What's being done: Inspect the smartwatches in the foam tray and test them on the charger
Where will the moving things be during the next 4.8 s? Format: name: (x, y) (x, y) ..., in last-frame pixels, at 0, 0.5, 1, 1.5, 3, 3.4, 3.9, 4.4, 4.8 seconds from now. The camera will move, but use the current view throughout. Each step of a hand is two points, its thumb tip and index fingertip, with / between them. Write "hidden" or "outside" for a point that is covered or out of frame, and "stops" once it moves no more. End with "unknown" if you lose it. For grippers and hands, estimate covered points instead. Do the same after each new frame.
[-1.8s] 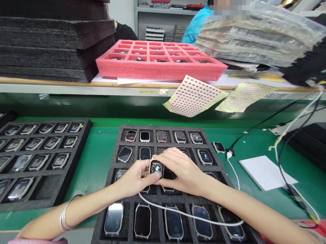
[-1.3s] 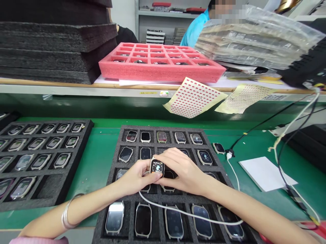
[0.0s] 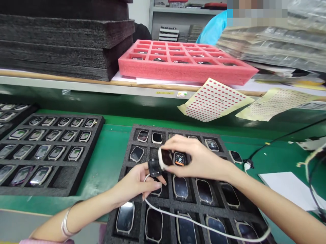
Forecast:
black charging dock with white cable: (154, 167) hidden hidden hidden (142, 186) (137, 180) hidden hidden hidden
silver smartwatch: (166, 158) (154, 169) (154, 169) (154, 172) (157, 155) stops
silver smartwatch: (137, 154) (137, 154) (137, 154) (137, 154) (137, 154) (136, 156) (140, 183) (136, 184) (135, 189)
left hand: (165, 186)/(162, 175) (163, 174)/(157, 179) (163, 175)/(159, 176) (165, 177)/(159, 181) (150, 204)/(150, 195) (145, 193)/(146, 190) (147, 194)/(149, 184) (143, 186)/(143, 190) (142, 190)/(138, 196)
right hand: (166, 165)/(158, 152) (161, 174)/(152, 167) (158, 176)/(150, 166) (157, 181)/(151, 166) (153, 160)/(147, 148) (133, 159)/(137, 153) (139, 194)/(136, 177) (135, 201)/(134, 174) (138, 207)/(129, 178)

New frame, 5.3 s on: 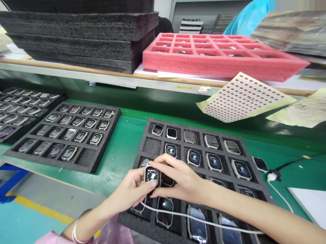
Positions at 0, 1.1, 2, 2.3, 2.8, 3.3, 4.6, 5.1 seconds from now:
black charging dock with white cable: hidden (159, 187) (129, 172) (142, 179) hidden hidden hidden hidden
silver smartwatch: (152, 176) (155, 144) stops
silver smartwatch: (144, 163) (144, 163) (146, 173) (148, 179) (145, 187) (145, 191) (143, 185) (151, 175)
left hand: (159, 179)/(154, 185) (162, 212)/(163, 202) (138, 182)/(140, 172) (150, 196)/(154, 175) (156, 189)/(154, 193) (155, 192)/(151, 199) (151, 186)/(152, 190) (154, 175)/(162, 184)
right hand: (155, 194)/(148, 165) (153, 153)/(153, 138) (144, 174)/(146, 169) (157, 180)/(145, 172) (148, 200)/(140, 177) (147, 203)/(140, 180) outside unknown

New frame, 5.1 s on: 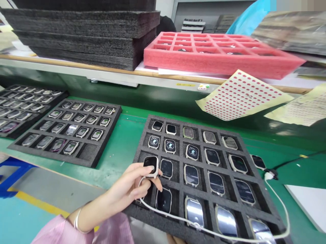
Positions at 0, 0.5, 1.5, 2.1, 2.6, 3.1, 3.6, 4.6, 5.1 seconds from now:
silver smartwatch: (150, 165) (161, 166) (162, 166) (160, 170) (160, 172) (162, 171) (148, 149) stops
left hand: (153, 167)/(160, 175) (167, 173)/(167, 174) (168, 177)/(166, 172) (167, 178)/(165, 179) (166, 178)/(166, 178) (167, 181)/(165, 178) (171, 206)/(169, 191) (171, 185)/(167, 179) (168, 179)/(165, 182)

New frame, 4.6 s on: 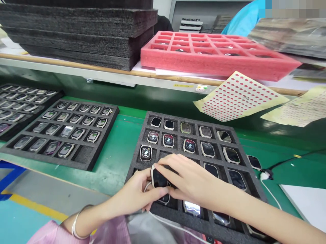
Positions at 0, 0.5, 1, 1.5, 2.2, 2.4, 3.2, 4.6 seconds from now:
silver smartwatch: (159, 178) (158, 180) (158, 181) (156, 178) (154, 175) (155, 177) (164, 172) (157, 180)
left hand: (167, 189)/(164, 182) (165, 183)/(161, 186) (165, 185)/(166, 185) (162, 180)/(160, 189) (158, 176)/(161, 187) (159, 178)/(160, 189) (168, 194)/(164, 181) (165, 188)/(163, 188)
right hand: (166, 182)/(156, 170) (162, 188)/(154, 170) (160, 192)/(154, 171) (156, 198)/(151, 169) (160, 175)/(150, 161) (160, 180)/(150, 164) (164, 180)/(158, 164) (155, 194)/(152, 172)

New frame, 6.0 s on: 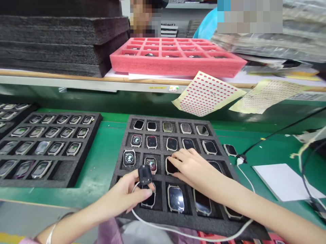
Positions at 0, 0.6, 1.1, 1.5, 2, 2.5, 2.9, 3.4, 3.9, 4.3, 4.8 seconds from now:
black charging dock with white cable: (145, 175) hidden hidden hidden hidden hidden hidden (164, 175) (180, 170) hidden hidden
silver smartwatch: (172, 165) (164, 169) (160, 171) (161, 173) (160, 176) (159, 176) (162, 177) (176, 165) stops
silver smartwatch: (193, 165) (193, 165) (193, 165) (193, 165) (193, 165) (193, 165) (193, 167) (194, 170) (195, 168) (176, 172) (174, 175)
left hand: (154, 187)/(155, 173) (170, 196)/(169, 176) (168, 175)/(159, 181) (168, 176)/(159, 183) (170, 182)/(161, 183) (168, 184)/(161, 183) (170, 185)/(164, 184) (174, 194)/(174, 187) (190, 193)/(187, 182) (189, 185)/(182, 182) (188, 183)/(179, 184)
right hand: (176, 171)/(171, 165) (170, 176)/(162, 165) (164, 178)/(156, 167) (161, 185)/(155, 163) (161, 185)/(154, 167) (161, 185)/(153, 167) (164, 185)/(156, 168) (193, 175)/(183, 159) (201, 176)/(193, 156) (183, 181)/(175, 168) (179, 187)/(172, 168)

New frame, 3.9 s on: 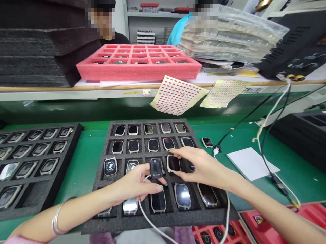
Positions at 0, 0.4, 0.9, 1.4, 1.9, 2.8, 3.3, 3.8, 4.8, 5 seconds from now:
black charging dock with white cable: (156, 167) hidden hidden hidden hidden (149, 174) (156, 174) (167, 170) stops
silver smartwatch: (174, 163) (155, 170) (152, 173) (153, 178) (154, 178) (157, 172) (177, 166) stops
left hand: (165, 188)/(164, 178) (163, 180)/(160, 178) (161, 179)/(156, 182) (161, 185)/(160, 189) (162, 185)/(160, 189) (164, 189)/(160, 179) (164, 193)/(163, 183) (178, 190)/(176, 180) (175, 191)/(172, 180) (175, 192)/(172, 181)
right hand: (177, 169)/(168, 152) (160, 177)/(151, 166) (156, 184)/(149, 167) (159, 180)/(150, 170) (159, 200)/(150, 167) (158, 180)/(155, 162) (196, 169)/(190, 162) (197, 165)/(193, 159) (195, 169)/(196, 165) (193, 168)/(193, 164)

